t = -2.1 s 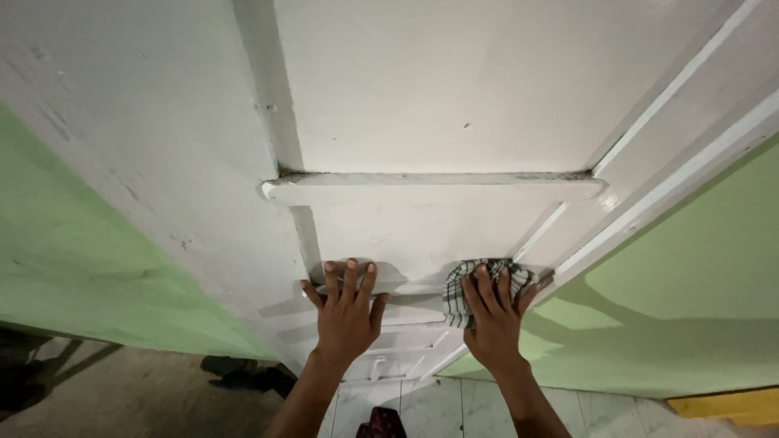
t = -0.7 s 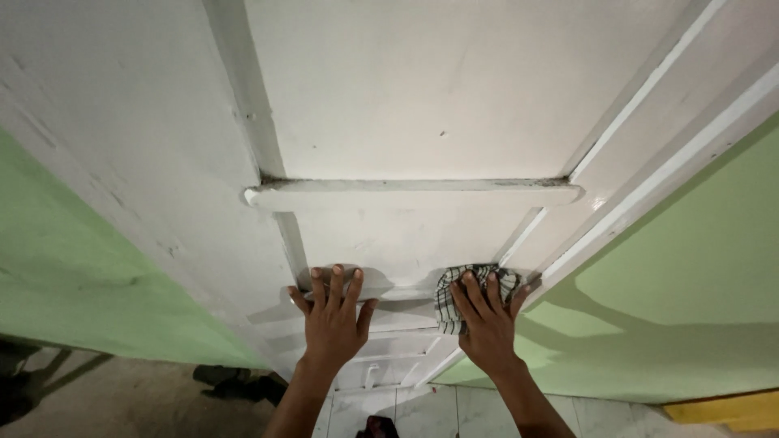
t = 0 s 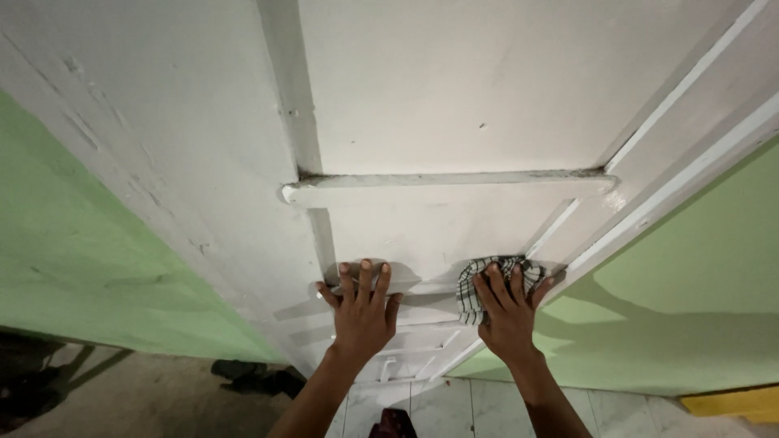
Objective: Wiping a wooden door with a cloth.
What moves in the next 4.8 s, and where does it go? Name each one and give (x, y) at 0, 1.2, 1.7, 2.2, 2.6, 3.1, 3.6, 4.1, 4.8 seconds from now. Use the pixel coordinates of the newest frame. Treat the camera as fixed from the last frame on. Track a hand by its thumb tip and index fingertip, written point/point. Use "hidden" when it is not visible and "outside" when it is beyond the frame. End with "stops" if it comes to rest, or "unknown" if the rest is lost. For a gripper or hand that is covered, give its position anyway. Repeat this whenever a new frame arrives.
right hand: (491, 312)/(476, 276) (471, 304)/(464, 267) (486, 316)/(478, 276) (490, 315)/(482, 273) (486, 313)/(475, 272) (490, 313)/(475, 277) (492, 320)/(476, 281) (489, 307)/(474, 271) (493, 312)/(476, 274)

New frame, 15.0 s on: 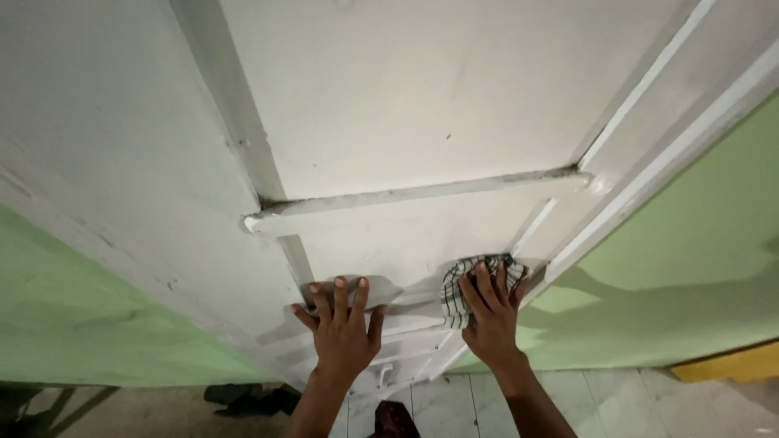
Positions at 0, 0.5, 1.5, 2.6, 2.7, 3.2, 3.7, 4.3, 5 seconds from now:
black-and-white checked cloth: (480, 285) (465, 282) (478, 279) (476, 290) (476, 290) (478, 289) (478, 281) (482, 269) (488, 277)
right hand: (475, 316)/(460, 277) (452, 314)/(447, 274) (469, 310)/(460, 270) (474, 323)/(454, 286) (474, 322)/(453, 284) (475, 323)/(455, 284) (473, 313)/(458, 277) (467, 304)/(460, 266) (481, 303)/(462, 273)

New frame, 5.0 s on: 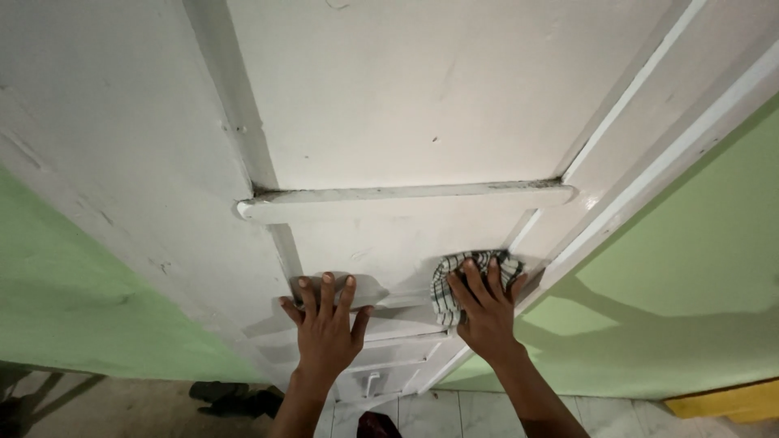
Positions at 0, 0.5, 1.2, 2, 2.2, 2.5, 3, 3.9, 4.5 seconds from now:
black-and-white checked cloth: (473, 282) (474, 278) (473, 285) (464, 287) (461, 281) (463, 287) stops
right hand: (466, 309)/(448, 276) (464, 304)/(447, 273) (470, 313)/(449, 280) (461, 311)/(441, 278) (454, 310)/(438, 274) (457, 315)/(441, 279) (452, 312)/(438, 278) (436, 298)/(440, 278) (450, 309)/(441, 284)

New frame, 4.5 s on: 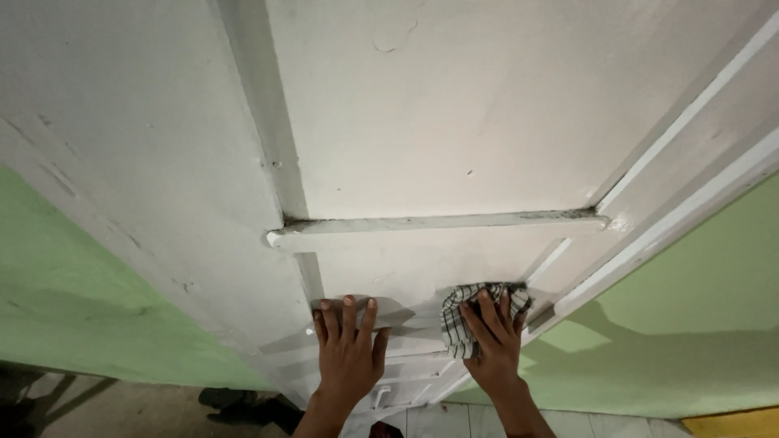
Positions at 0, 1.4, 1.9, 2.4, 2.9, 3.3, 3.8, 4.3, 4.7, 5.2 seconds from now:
right hand: (471, 331)/(463, 306) (466, 307)/(470, 299) (462, 313)/(470, 301) (454, 317)/(465, 305) (455, 311)/(464, 301) (457, 314)/(467, 302) (457, 323)/(470, 307) (456, 318)/(466, 305) (464, 315)/(463, 299) (459, 322)/(462, 302)

